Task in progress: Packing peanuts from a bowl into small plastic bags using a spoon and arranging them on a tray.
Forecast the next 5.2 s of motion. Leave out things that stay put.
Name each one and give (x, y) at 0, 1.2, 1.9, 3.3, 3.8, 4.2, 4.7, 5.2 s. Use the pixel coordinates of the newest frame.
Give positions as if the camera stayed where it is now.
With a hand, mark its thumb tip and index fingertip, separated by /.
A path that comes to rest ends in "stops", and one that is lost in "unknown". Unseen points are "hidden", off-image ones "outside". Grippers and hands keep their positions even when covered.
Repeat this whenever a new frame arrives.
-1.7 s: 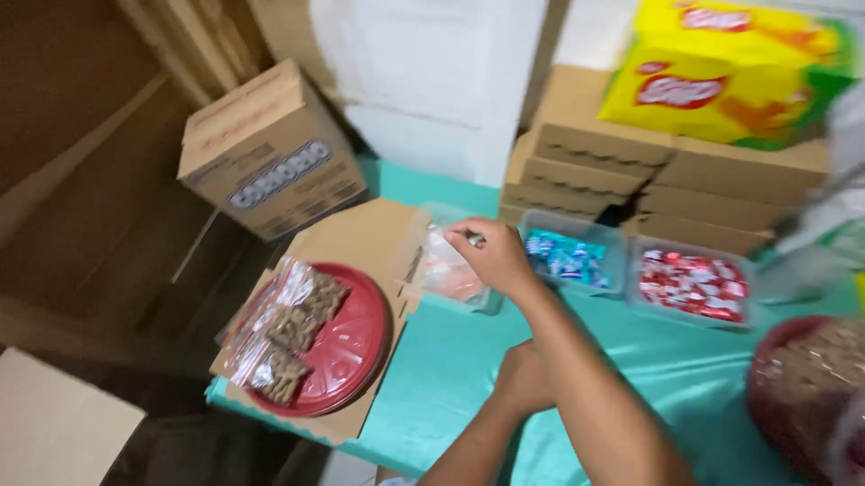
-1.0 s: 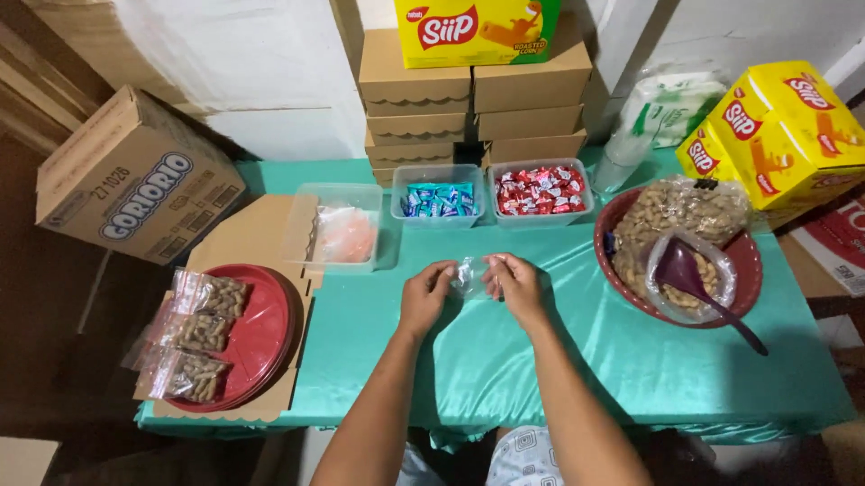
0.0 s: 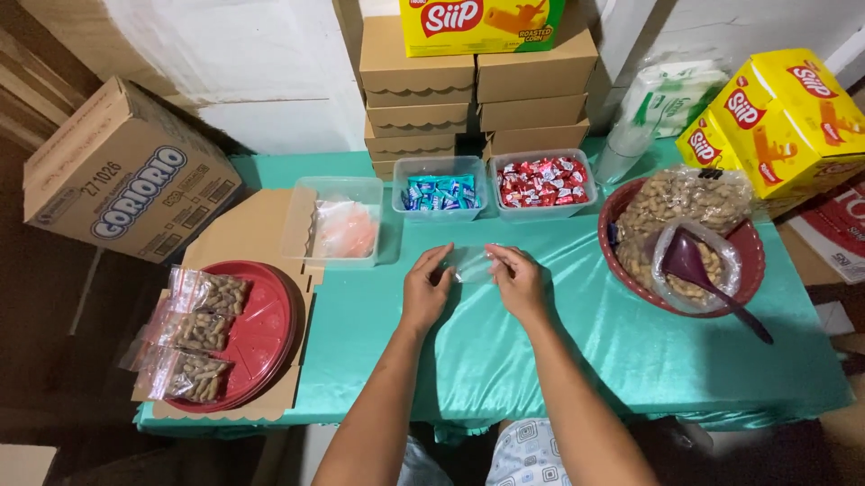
small clear plastic zip bag: (472, 266) (472, 278) (471, 282) (470, 271) (474, 281) stops
left hand: (452, 273)/(453, 244) (459, 270)/(464, 268) (448, 262)/(458, 272) (448, 264)/(452, 251) (454, 265)/(466, 269) (455, 267)/(466, 275) stops
right hand: (498, 263)/(486, 248) (484, 266)/(484, 260) (491, 260)/(483, 260) (485, 267)/(484, 281) (493, 257)/(485, 266) stops

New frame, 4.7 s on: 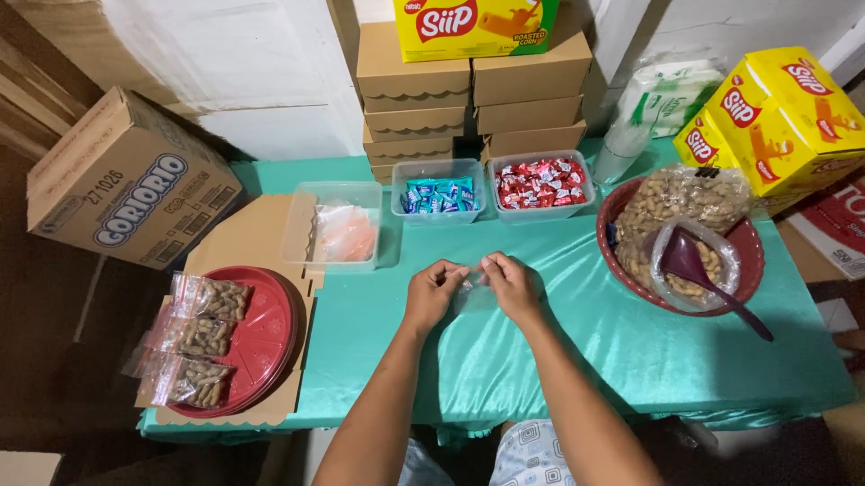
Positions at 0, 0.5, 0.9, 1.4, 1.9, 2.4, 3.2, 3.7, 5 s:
small clear plastic zip bag: (473, 288) (475, 282) (471, 274) (473, 268) (466, 269) (468, 268) (470, 270) (467, 272) (467, 277)
left hand: (462, 275)/(465, 277) (466, 281)/(469, 279) (478, 284)/(466, 280) (468, 281)/(468, 276) (451, 274)/(452, 278) (455, 278)/(453, 284) (450, 269)/(434, 244) (439, 266)/(433, 253) (481, 295)/(475, 256)
right hand: (487, 262)/(480, 271) (482, 271)/(483, 276) (481, 274)/(478, 272) (475, 274)/(476, 271) (484, 270)/(482, 268) (483, 270)/(470, 273) (485, 276)/(483, 268) (482, 275)/(481, 268) (472, 280)/(477, 280)

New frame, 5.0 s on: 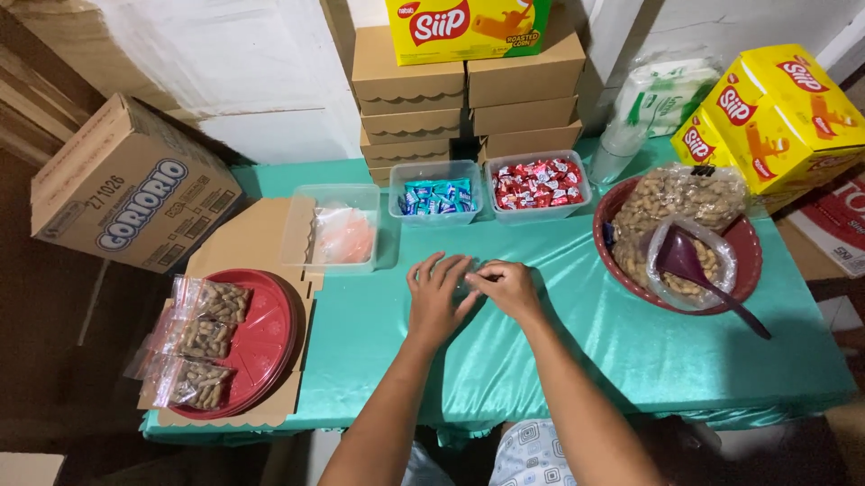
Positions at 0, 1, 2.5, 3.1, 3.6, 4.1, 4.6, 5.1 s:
purple plastic spoon: (696, 271) (696, 271) (700, 265) (723, 272) (697, 266) (693, 268) (698, 270) (700, 272)
left hand: (479, 295)/(473, 256) (471, 286)/(461, 263) (467, 294)/(453, 259) stops
right hand: (470, 280)/(475, 279) (480, 273)/(479, 268) (721, 285)/(759, 287) (734, 303)/(748, 284) (710, 298)/(722, 278) (705, 299)/(716, 277) (710, 302)/(717, 285) (717, 305)/(719, 293)

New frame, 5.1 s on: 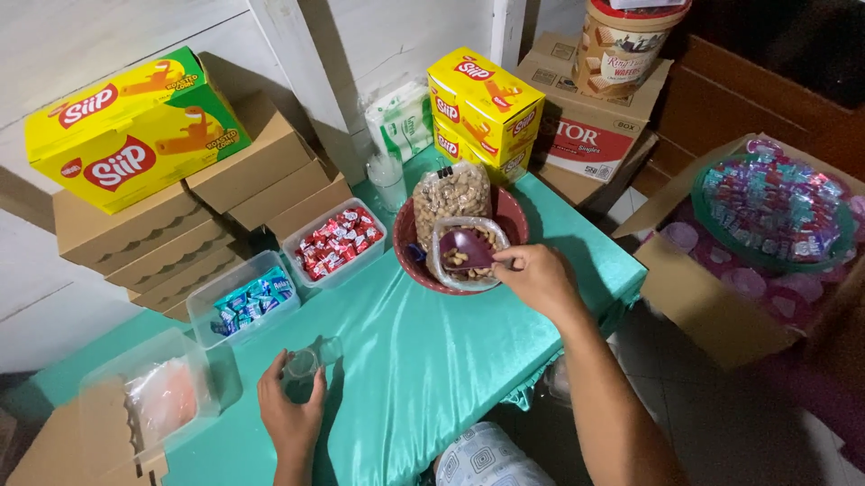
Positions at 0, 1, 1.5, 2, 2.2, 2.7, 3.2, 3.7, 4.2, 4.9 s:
small clear plastic zip bag: (307, 360) (308, 359) (302, 366) (291, 368) (287, 370) (288, 370) (296, 363) (300, 361) stops
purple plastic spoon: (476, 252) (481, 250) (474, 243) (335, 304) (297, 340) (289, 351) (397, 263) (477, 264) (483, 256) (478, 253)
left hand: (322, 374)/(283, 352) (323, 373)/(284, 352) (319, 373)/(279, 360) (314, 368)/(268, 357) (313, 367)/(266, 357) (309, 367)/(267, 357) (316, 370)/(273, 359) stops
right hand: (497, 271)/(497, 260) (507, 270)/(505, 258) (503, 267)/(500, 252) (371, 317)/(370, 303) (325, 348)/(323, 334) (317, 354)/(316, 344) (426, 278)/(422, 270) (498, 277)/(500, 266) (503, 269)/(503, 262) (498, 268)/(498, 262)

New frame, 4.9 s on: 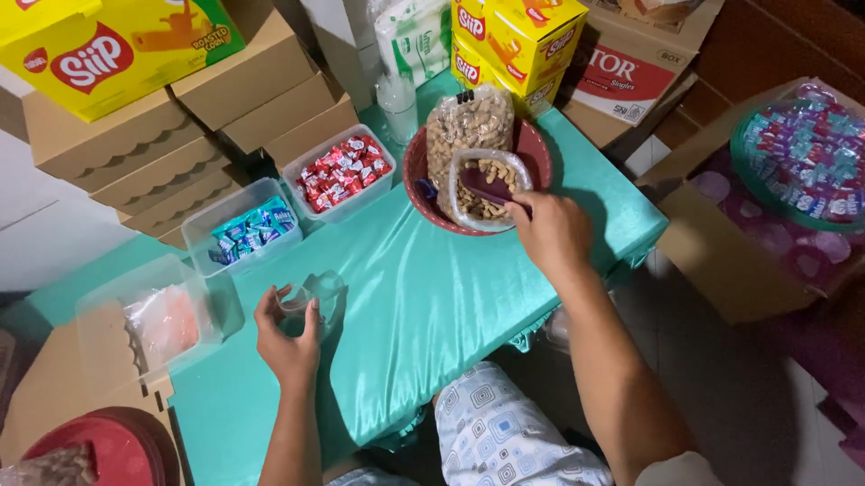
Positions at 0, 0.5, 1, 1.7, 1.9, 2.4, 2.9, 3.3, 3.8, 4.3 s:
small clear plastic zip bag: (301, 297) (302, 298) (297, 299) (298, 300) (298, 300) (299, 300) (297, 300) (292, 300) (285, 303) (281, 306)
purple plastic spoon: (492, 190) (494, 192) (489, 189) (495, 189) (493, 188) (497, 194) (497, 191) (486, 187) (334, 244) (285, 294)
right hand: (513, 208)/(513, 202) (516, 209)/(515, 202) (508, 208)/(511, 201) (515, 212)/(518, 201) (516, 212)/(519, 201) (516, 216)/(517, 204) (524, 216)/(529, 200) (512, 215)/(518, 197) (371, 256)/(372, 239) (319, 300)/(314, 287)

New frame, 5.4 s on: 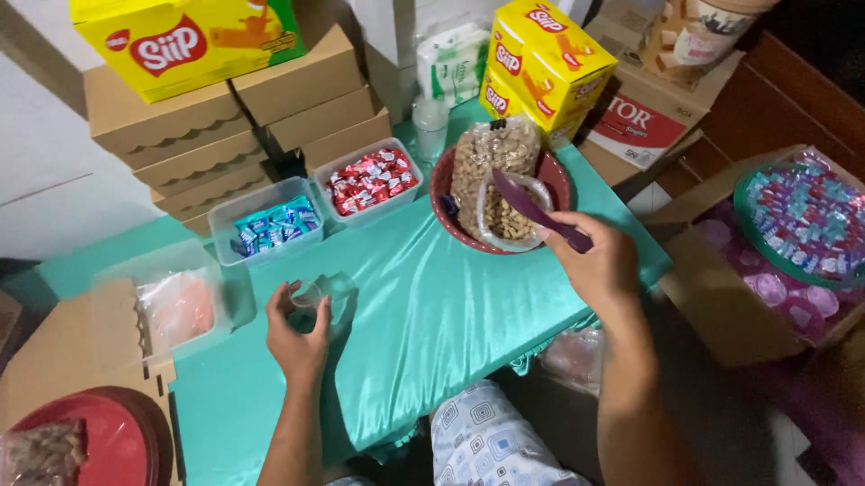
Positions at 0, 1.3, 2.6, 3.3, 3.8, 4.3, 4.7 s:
purple plastic spoon: (532, 208) (532, 220) (366, 246) (312, 282) (384, 217) (539, 205) (526, 234)
right hand: (546, 232)/(547, 217) (554, 247)/(560, 239) (400, 263)/(400, 248) (345, 291)/(335, 281) (416, 239)/(415, 232) (566, 229)/(565, 212) (553, 248)/(552, 243)

